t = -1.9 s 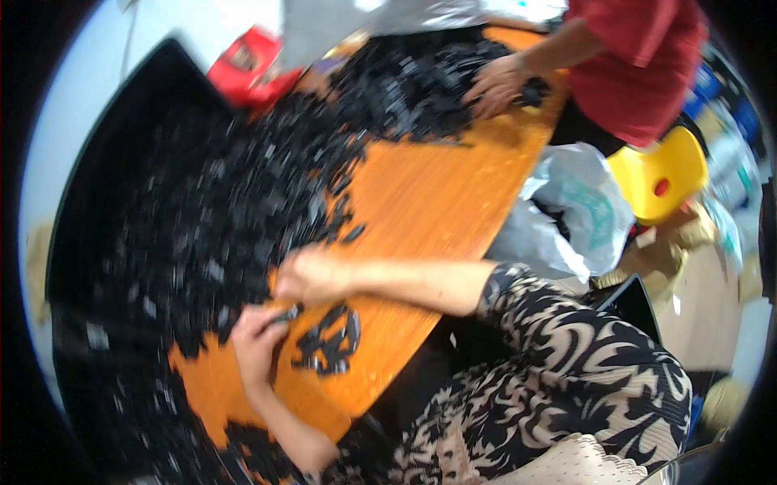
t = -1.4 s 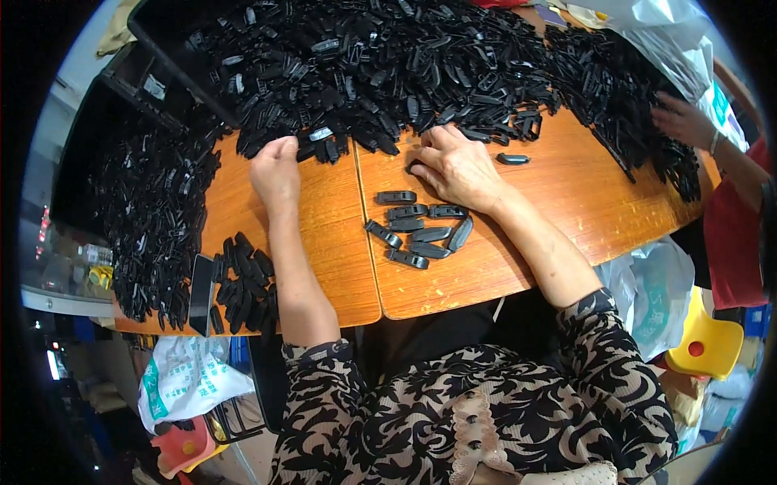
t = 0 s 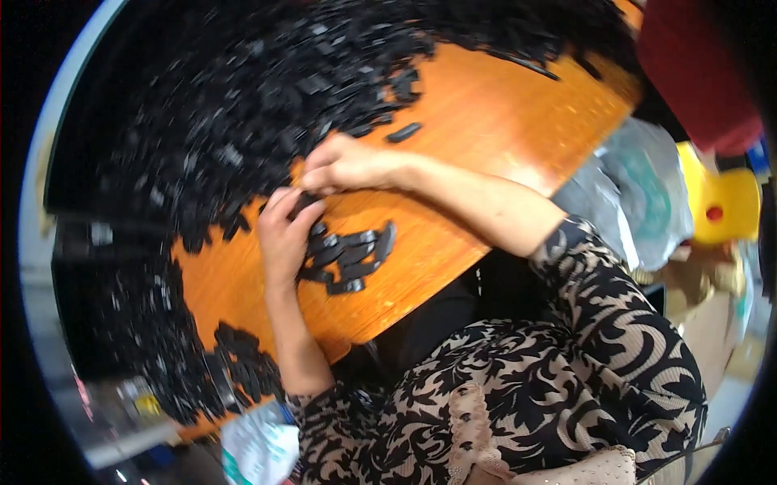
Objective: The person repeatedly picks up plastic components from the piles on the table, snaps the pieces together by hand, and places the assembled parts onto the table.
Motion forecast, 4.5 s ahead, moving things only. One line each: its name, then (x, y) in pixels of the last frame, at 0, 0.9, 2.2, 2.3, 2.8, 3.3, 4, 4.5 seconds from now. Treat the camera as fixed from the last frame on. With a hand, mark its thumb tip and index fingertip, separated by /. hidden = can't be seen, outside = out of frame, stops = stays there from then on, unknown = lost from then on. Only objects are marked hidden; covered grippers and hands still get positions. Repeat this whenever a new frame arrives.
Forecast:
black plastic clip: (303, 202) (306, 198) (334, 223) stops
left hand: (317, 204)/(311, 196) (321, 205)/(313, 184) (319, 201)/(309, 185) (317, 200)/(308, 186) (308, 197)/(302, 181) (295, 199)/(292, 186) (301, 200)/(298, 181) (303, 202)/(294, 184)
right hand: (303, 186)/(311, 193) (310, 191)/(327, 189) (311, 164)/(311, 164) (310, 178)/(316, 183) (302, 193)/(320, 193) (440, 107)/(446, 95) (398, 149)/(401, 136) (303, 199)/(323, 206)

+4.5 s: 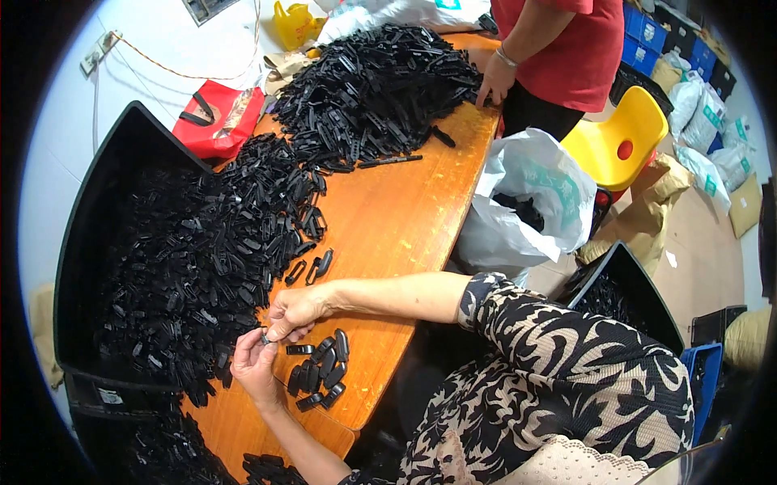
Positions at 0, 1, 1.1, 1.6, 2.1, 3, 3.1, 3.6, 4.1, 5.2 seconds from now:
bunch of assembled black plastic clips: (321, 371) (321, 371) (321, 371) (321, 371) (321, 371) (321, 371) (321, 371) (321, 371) (321, 371) (284, 438)
black plastic clip: (266, 338) (300, 368) (300, 368) (300, 368) (300, 368) (300, 368) (300, 368) (300, 368) (300, 368) hidden
black plastic clip: hidden hidden hidden (251, 350) (276, 336) (275, 337) (276, 340) (265, 351) (280, 359) hidden
left hand: (271, 343)/(259, 331) (213, 369)/(209, 361) (217, 370)/(216, 366) (254, 358)/(244, 349) (276, 344)/(273, 332) (274, 342)/(271, 333) (274, 343)/(271, 335) (268, 353)/(267, 343) (278, 363)/(274, 356) (297, 418)/(270, 411)
right hand: (269, 340)/(286, 341) (327, 265)/(316, 259) (310, 272)/(293, 269) (293, 343)/(282, 338) (268, 328)/(260, 316) (269, 330)/(287, 332) (270, 333)/(288, 332) (264, 350)/(283, 349) (281, 359)/(294, 344) (284, 311)/(289, 299)

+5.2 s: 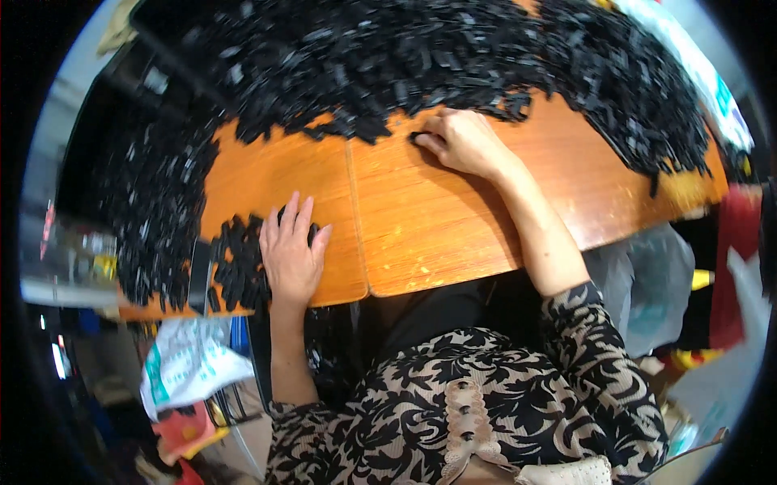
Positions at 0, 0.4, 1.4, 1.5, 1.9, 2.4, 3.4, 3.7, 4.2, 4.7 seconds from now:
bunch of assembled black plastic clips: (291, 238) (274, 254) hidden hidden hidden hidden hidden hidden hidden hidden
black plastic clip: hidden hidden hidden hidden (365, 144) (386, 156) (376, 180) (393, 207) stops
black plastic clip: hidden hidden hidden hidden hidden hidden hidden (347, 140) (391, 153) (392, 159)
left hand: (323, 231)/(305, 203) (423, 214)/(415, 177) (283, 182)/(286, 151) (293, 149)/(300, 121) (358, 153)/(362, 132) (381, 161)/(390, 153) (322, 142)/(334, 117) (337, 152)/(341, 133) (391, 168)/(386, 156) (394, 169)/(384, 164)
right hand: (421, 139)/(433, 135) (419, 114)/(414, 109) (401, 153)/(407, 141) (397, 156)/(401, 144) (395, 148)/(405, 155) (391, 153)/(397, 168) (373, 189)/(401, 189) (411, 137)/(428, 129) (397, 150)/(403, 156) (392, 161)/(406, 171)

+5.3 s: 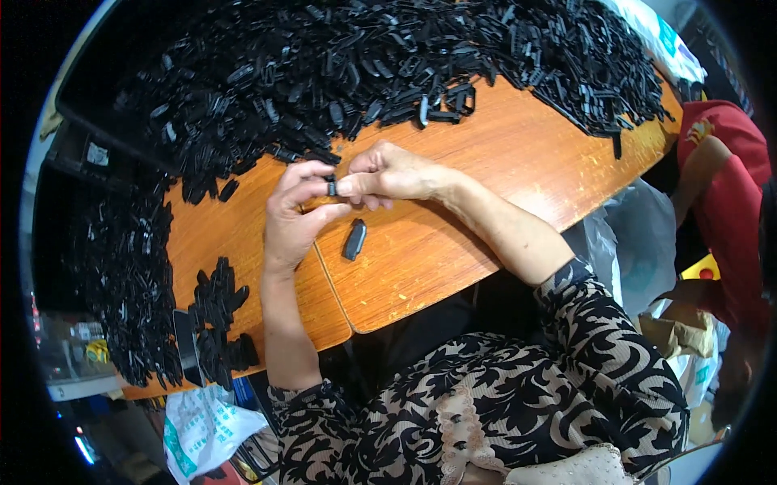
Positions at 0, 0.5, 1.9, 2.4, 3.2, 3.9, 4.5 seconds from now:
black plastic clip: (331, 187) (347, 239) stops
black plastic clip: hidden (307, 181) (344, 185) (338, 193) (358, 224) stops
black plastic clip: hidden hidden hidden hidden (324, 183) (338, 183) (343, 193)
left hand: (343, 208)/(338, 192) (307, 188)/(306, 170) (347, 197)/(348, 175) (349, 201)/(350, 181) (335, 191)/(324, 166) (333, 192)/(337, 177) (334, 195)/(342, 182)
right hand: (336, 189)/(359, 203) (405, 106)/(430, 100) (348, 178)/(357, 193) (342, 191)/(360, 194) (379, 136)/(408, 130) (342, 170)/(350, 183) (347, 191)/(354, 193)

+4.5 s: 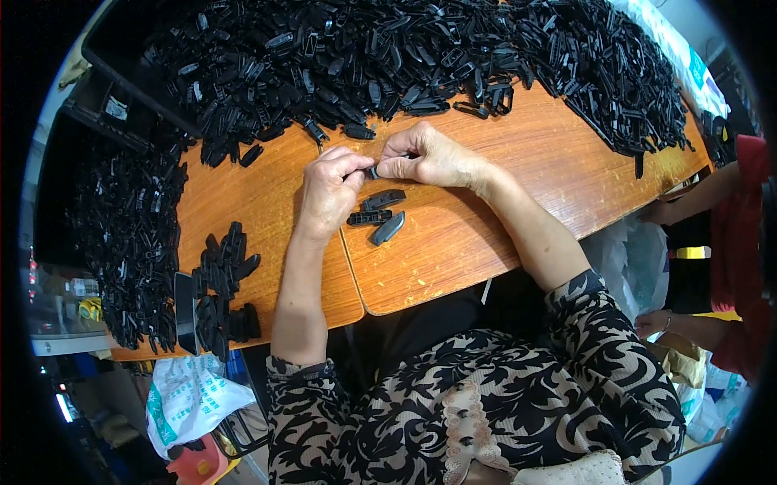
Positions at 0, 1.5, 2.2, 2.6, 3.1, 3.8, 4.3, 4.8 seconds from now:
black plastic clip: (370, 172) (379, 218) stops
black plastic clip: hidden (345, 168) (385, 159) (385, 164) (365, 164) (371, 201) stops
left hand: (360, 174)/(370, 161) (348, 184)/(343, 168) (382, 172)/(376, 153) (380, 175)/(382, 159) (349, 170)/(351, 153) (341, 156)/(347, 134) (352, 155)/(349, 137) (359, 162)/(353, 146)
right hand: (377, 169)/(382, 173) (452, 113)/(459, 106) (378, 148)/(386, 157) (380, 167)/(393, 173) (352, 172)/(354, 178) (405, 125)/(409, 123) (380, 174)/(402, 148) (387, 133)/(384, 146)

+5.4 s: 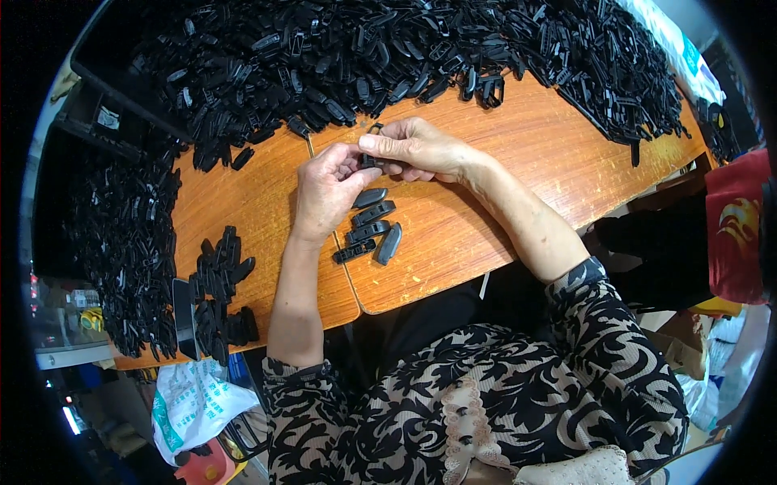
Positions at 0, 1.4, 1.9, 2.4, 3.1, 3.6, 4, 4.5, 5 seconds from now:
black plastic clip: (368, 160) (358, 179) (342, 224) stops
black plastic clip: hidden hidden (320, 144) (336, 161) (359, 163) (361, 167) (354, 165) (356, 187) (371, 190)
black plastic loop frame: (365, 136) (365, 136) (365, 136) (365, 136) (365, 136) (365, 136) (365, 136) (365, 136) (387, 139)
black plastic loop frame: hidden (390, 126) (375, 148) (361, 170) hidden hidden hidden hidden hidden
left hand: (375, 173)/(366, 158) (312, 146)/(301, 112) (317, 151)/(317, 137) (343, 166)/(340, 142) (362, 179)/(361, 154) (369, 175)/(365, 144) (363, 173)/(354, 140) (257, 151)/(241, 139) (319, 155)/(308, 127)
right hand: (362, 143)/(377, 162) (359, 185)/(384, 191) (378, 145)/(395, 134) (359, 176)/(361, 177) (369, 160)/(379, 172) (363, 162)/(382, 176) (356, 160)/(377, 178) (357, 195)/(383, 188) (370, 147)/(388, 135)

